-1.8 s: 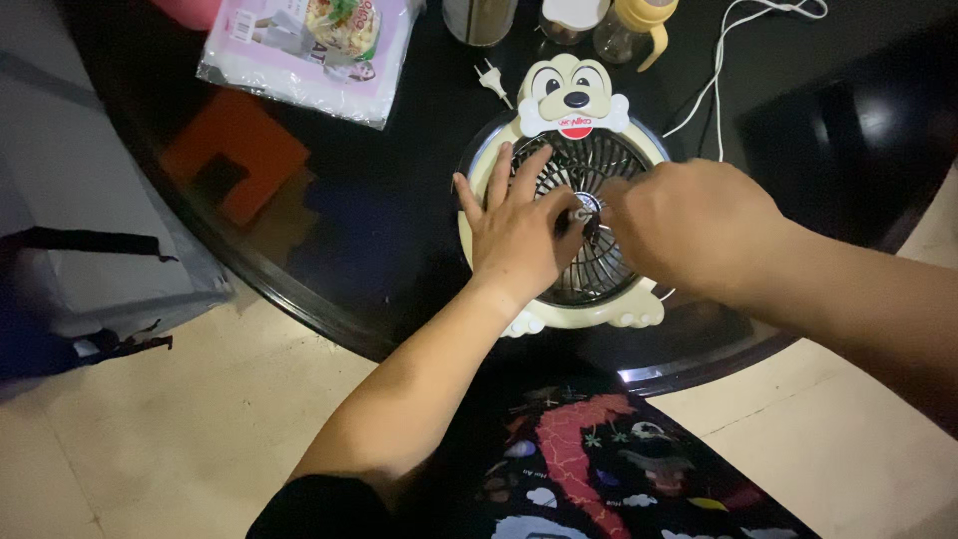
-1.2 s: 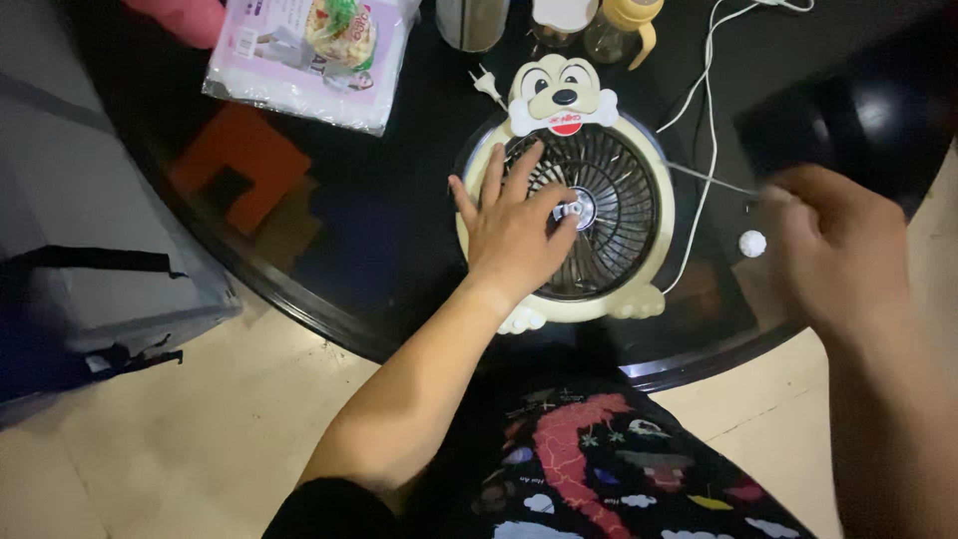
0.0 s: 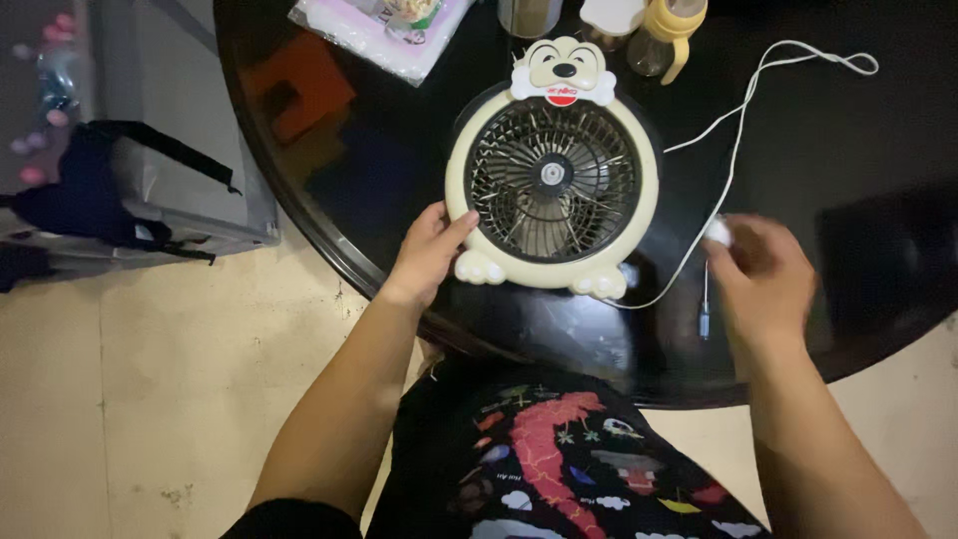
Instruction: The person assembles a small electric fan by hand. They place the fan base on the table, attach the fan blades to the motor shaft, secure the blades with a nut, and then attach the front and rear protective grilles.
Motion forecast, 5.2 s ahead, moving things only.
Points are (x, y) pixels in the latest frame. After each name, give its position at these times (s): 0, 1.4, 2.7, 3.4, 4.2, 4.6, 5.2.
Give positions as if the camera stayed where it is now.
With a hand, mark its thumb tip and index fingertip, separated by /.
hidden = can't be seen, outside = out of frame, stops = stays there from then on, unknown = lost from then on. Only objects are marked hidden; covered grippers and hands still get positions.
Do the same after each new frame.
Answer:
white round fan cap: (718, 232) (549, 178) stops
right hand: (712, 246)/(726, 226) (546, 199)/(559, 162) (569, 188)/(570, 167) (558, 191)/(559, 162) (550, 191)/(559, 157) (553, 195)/(561, 160) (543, 194)/(560, 165)

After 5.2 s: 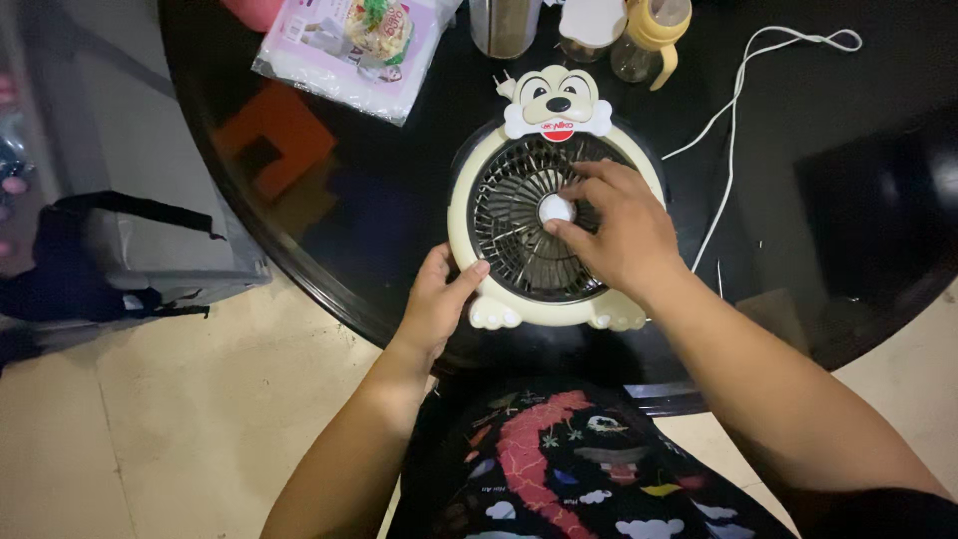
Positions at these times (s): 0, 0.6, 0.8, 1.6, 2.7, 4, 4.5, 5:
cream dog-shaped electric fan: (555, 211) (553, 205) (560, 202) (576, 125) (566, 111) (559, 137) (540, 148) (526, 141)
white round fan cap: (555, 211) (557, 209) (564, 204) (572, 184) (566, 144) (549, 194) (511, 202) hidden
left hand: (482, 262)/(474, 246) (482, 261)/(472, 244) (465, 234)/(446, 209) (475, 181)/(452, 129) (480, 143)/(459, 119) (470, 173)/(440, 131) (493, 205)/(444, 150) (503, 232)/(464, 169)
right hand: (552, 228)/(566, 196) (595, 211)/(610, 183) (662, 184)/(672, 176) (663, 161)/(704, 105) (664, 128)/(694, 93) (643, 190)/(676, 142) (624, 242)/(642, 200) (599, 269)/(594, 246)

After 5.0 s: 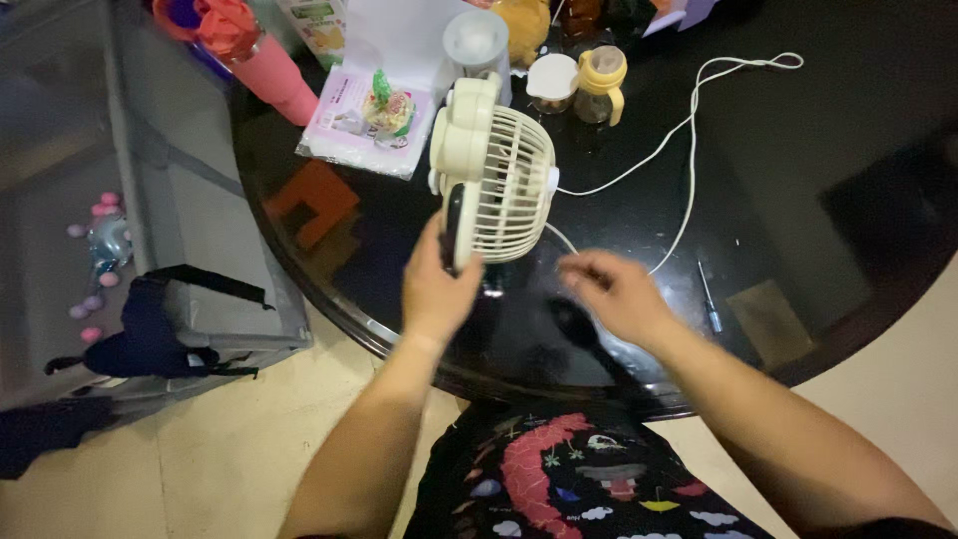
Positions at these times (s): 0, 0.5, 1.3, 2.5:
cream dog-shaped electric fan: (488, 180) (516, 181) (516, 186) (539, 192)
left hand: (480, 255)/(442, 207) (445, 222)/(440, 173) (447, 199)/(438, 172) (467, 233)/(452, 195)
right hand: (569, 282)/(564, 265) (588, 187)/(603, 142) (578, 143)/(581, 163) (652, 202)/(650, 186)

